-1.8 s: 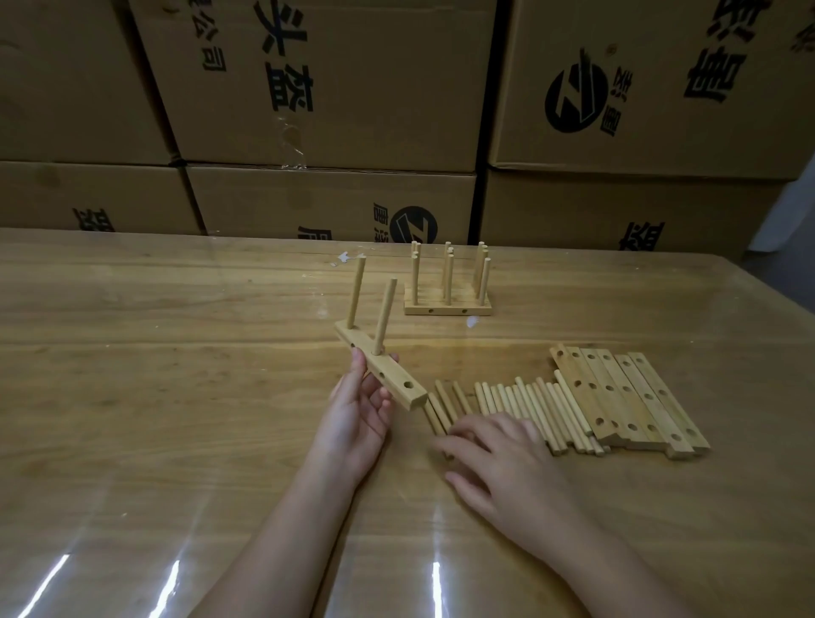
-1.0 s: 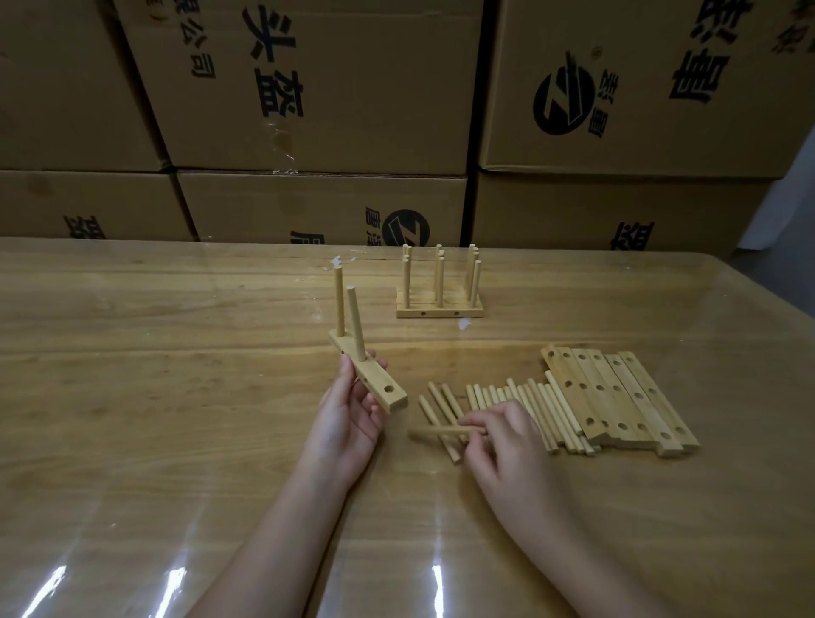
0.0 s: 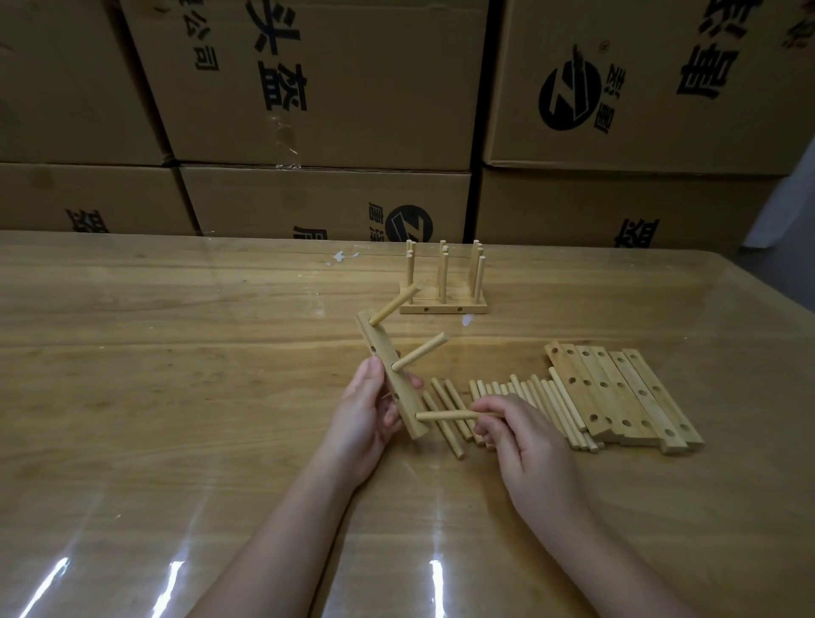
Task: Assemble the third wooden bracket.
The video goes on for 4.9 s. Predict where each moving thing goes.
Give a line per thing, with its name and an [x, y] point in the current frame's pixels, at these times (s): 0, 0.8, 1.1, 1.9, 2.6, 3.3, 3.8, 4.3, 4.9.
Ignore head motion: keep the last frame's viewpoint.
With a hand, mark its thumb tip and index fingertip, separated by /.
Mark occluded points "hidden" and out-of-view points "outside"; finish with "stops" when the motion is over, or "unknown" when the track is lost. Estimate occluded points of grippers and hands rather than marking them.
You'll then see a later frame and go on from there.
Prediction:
wooden bar with pegs: [392, 375] [405, 383] [411, 387] [441, 383] [446, 408] [451, 408] [439, 412] stops
wooden dowel: [458, 414] [458, 429] [470, 414] [504, 347] [511, 369] [519, 369] [507, 372] stops
left hand: [381, 356]/[403, 363] [400, 366]/[420, 376] [402, 367]/[421, 381] [414, 375]/[413, 373] [397, 363]/[412, 376] [401, 365]/[420, 373] [388, 358]/[404, 374] [387, 359]/[403, 378] [391, 360]/[408, 380]
right hand: [484, 420]/[469, 407] [468, 433]/[460, 429] [458, 435]/[476, 373] [496, 402]/[506, 373] [499, 398]/[494, 386] [504, 396]/[492, 395] [492, 405]/[481, 398] [491, 405]/[479, 399] [494, 404]/[482, 405]

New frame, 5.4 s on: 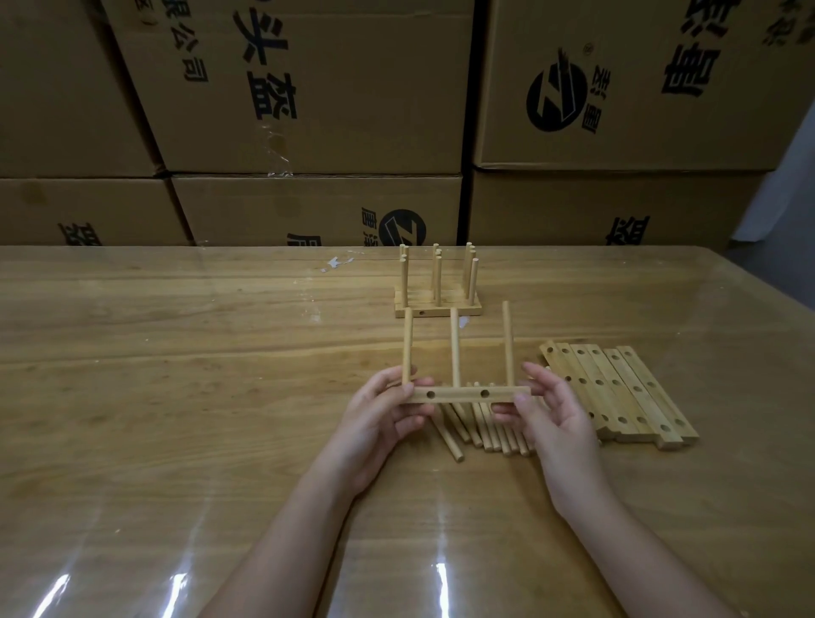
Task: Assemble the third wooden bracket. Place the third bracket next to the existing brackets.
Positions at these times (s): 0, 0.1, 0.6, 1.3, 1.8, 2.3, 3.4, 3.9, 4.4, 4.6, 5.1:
wooden bar with pegs: [458, 394] [463, 387] [462, 388] [445, 404] [447, 405] [447, 404] [477, 387] [465, 379] [444, 343] [435, 329] [438, 317]
wooden dowel: [508, 344] [515, 341] [516, 340] [494, 348] [494, 349] [494, 347] [531, 341] [525, 339] [487, 312] [472, 301] [475, 289]
left hand: [413, 386]/[419, 371] [410, 392]/[411, 368] [410, 382]/[415, 366] [401, 371]/[413, 398] [401, 373]/[416, 402] [399, 374]/[412, 403] [423, 400]/[418, 369] [403, 386]/[399, 362] [400, 344]/[390, 328] [396, 329]/[388, 313] [404, 318]/[395, 310]
right hand: [514, 394]/[518, 364] [519, 390]/[528, 362] [519, 392]/[524, 365] [503, 403]/[500, 381] [503, 404]/[499, 382] [505, 403]/[500, 379] [532, 389]/[530, 370] [527, 389]/[529, 369] [527, 399]/[510, 394] [525, 402]/[509, 397] [524, 401]/[507, 400]

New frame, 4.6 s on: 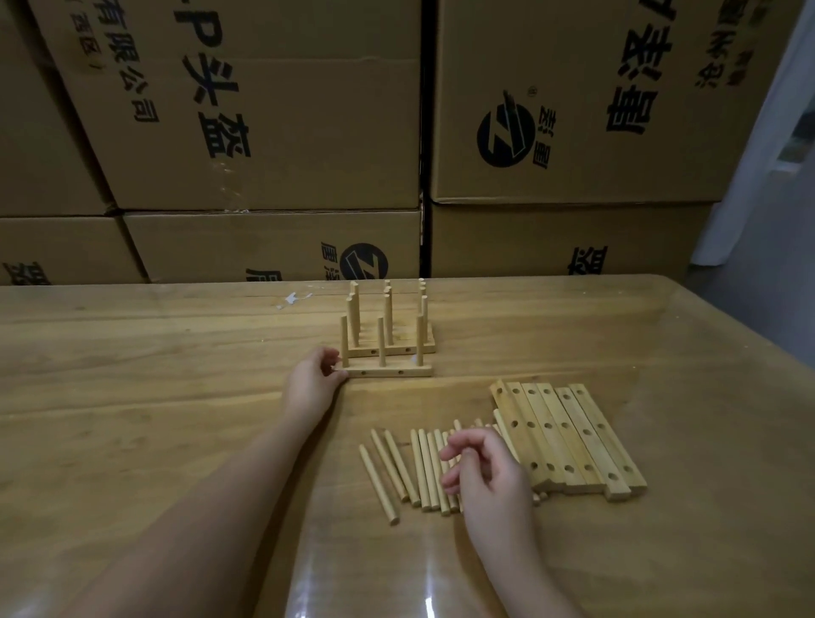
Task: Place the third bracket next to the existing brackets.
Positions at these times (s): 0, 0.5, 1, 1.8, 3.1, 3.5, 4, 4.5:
wooden bar with pegs: [383, 371] [388, 357] [390, 357] [389, 354] stops
wooden dowel: [419, 342] [424, 328] [424, 328] [423, 323] stops
wooden bar with holes: [520, 432] [520, 432] [520, 432] [520, 432] [520, 432] [520, 432] [519, 415] [366, 446]
left hand: [345, 371]/[337, 354] [355, 358]/[346, 349] [354, 356]/[347, 350] [359, 354]/[347, 348] [344, 364]/[338, 349] [373, 433]/[369, 423] [373, 447]/[373, 455] [360, 432]/[372, 445]
right hand: [466, 454]/[445, 450] [464, 453]/[443, 454] [463, 456]/[442, 453] [461, 456]/[441, 455] [462, 453]/[441, 450] [511, 452]/[520, 412] [526, 420]/[538, 404] [376, 495]/[369, 458]

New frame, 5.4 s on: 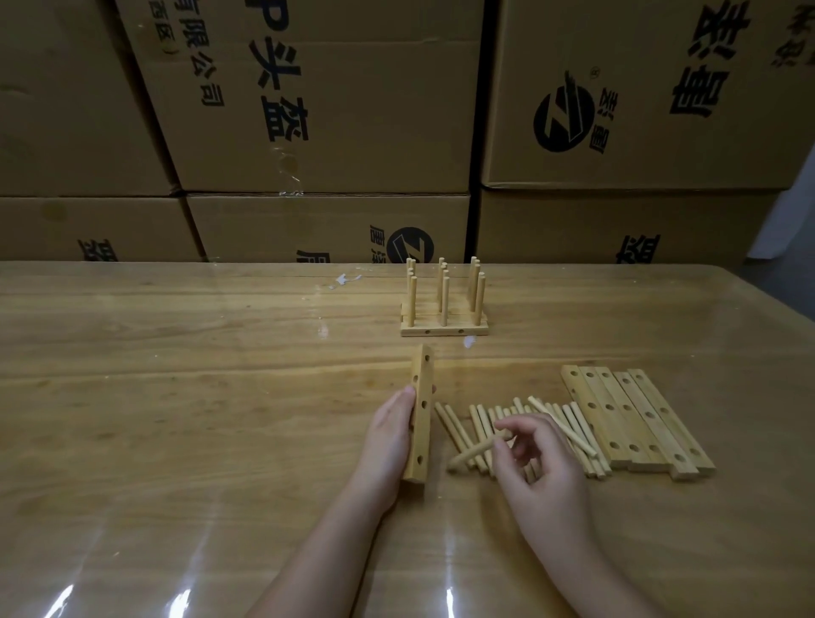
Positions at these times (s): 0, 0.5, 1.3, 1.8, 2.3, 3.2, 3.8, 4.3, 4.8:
wooden bar with holes: [420, 414] [427, 419] [440, 426] [446, 431] [448, 433] [451, 438] [415, 416] [411, 412] [460, 424]
wooden dowel: [481, 447] [483, 451] [506, 407] [515, 410] [518, 412] [525, 418] [437, 341] [439, 340] [456, 338]
wooden dowel: [563, 427] [563, 427] [563, 427] [563, 427] [563, 427] [563, 427] [557, 419] [546, 406] [527, 414]
left hand: [410, 385]/[442, 395] [418, 390]/[451, 403] [444, 401]/[457, 387] [450, 409]/[462, 389] [457, 410]/[469, 389] [460, 416]/[473, 398] [409, 388]/[430, 380] [403, 384]/[424, 382] [448, 406]/[466, 399]
right hand: [491, 446]/[489, 429] [475, 453]/[469, 450] [513, 422]/[512, 414] [518, 423]/[518, 416] [520, 425]/[519, 417] [523, 425]/[519, 417] [559, 433]/[563, 399] [531, 412]/[531, 396] [527, 420]/[510, 410]

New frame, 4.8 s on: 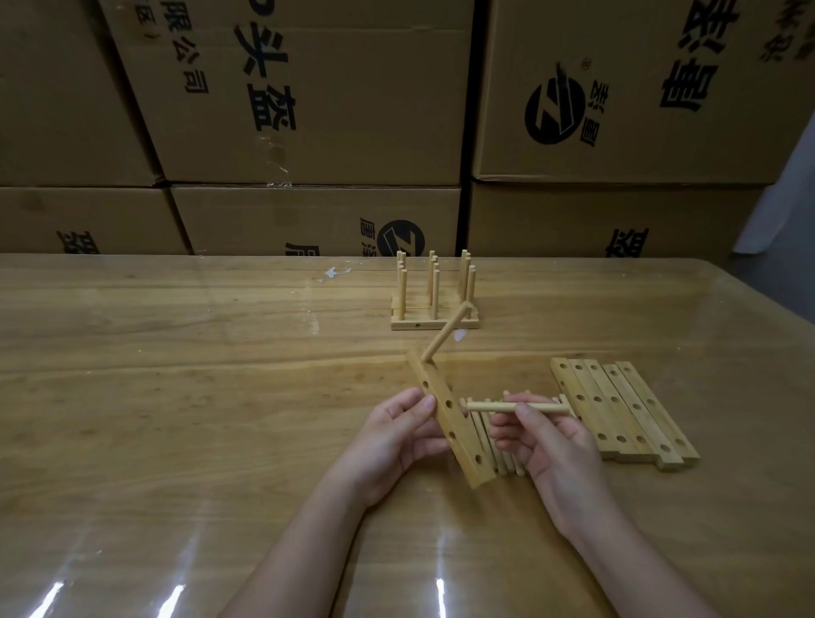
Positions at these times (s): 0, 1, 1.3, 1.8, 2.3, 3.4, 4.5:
wooden bar with holes: [450, 417] [457, 433] [460, 440] [459, 431] [434, 397] [405, 380] [420, 390]
wooden dowel: [446, 331] [471, 353] [483, 362] [463, 349] [397, 331] [361, 326] [384, 324]
wooden dowel: [516, 406] [511, 412] [508, 416] [495, 398] [437, 356] [401, 334] [425, 341]
wooden dowel: [453, 439] [453, 439] [453, 439] [453, 439] [453, 439] [431, 457] [507, 422]
left hand: [437, 399]/[456, 392] [452, 419]/[464, 414] [453, 426]/[468, 418] [450, 414]/[466, 411] [416, 391]/[436, 385] [393, 378]/[400, 379] [403, 382]/[419, 381]
right hand: [516, 412]/[499, 402] [505, 416]/[493, 413] [498, 419]/[488, 419] [514, 414]/[499, 397] [520, 425]/[525, 402] [458, 487]/[448, 472] [550, 393]/[533, 397]

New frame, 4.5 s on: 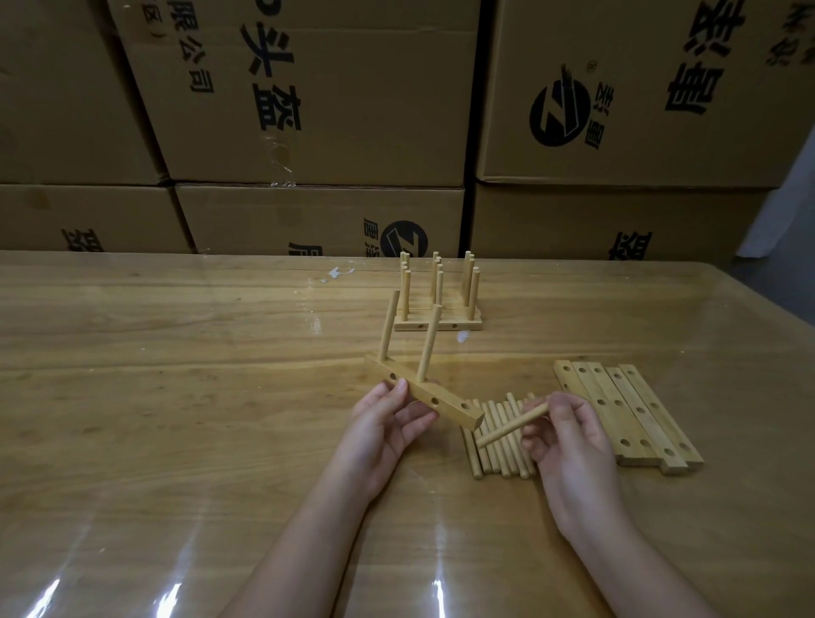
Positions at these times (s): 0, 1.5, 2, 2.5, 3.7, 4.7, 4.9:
wooden dowel: [388, 325] [408, 325] [411, 321] [440, 327] stops
wooden dowel: [429, 343] [449, 360] [446, 362] [470, 375] stops
wooden dowel: [513, 424] [494, 416] [479, 434] [499, 431] [499, 421] stops
left hand: [406, 383]/[422, 382] [417, 387]/[432, 376] [412, 386]/[427, 372] [426, 391]/[431, 375] stops
right hand: [554, 396]/[537, 399] [493, 427]/[471, 396] [483, 447]/[465, 423] [506, 466]/[478, 431] [523, 411]/[508, 411] [526, 406]/[517, 396] [525, 408]/[516, 398]

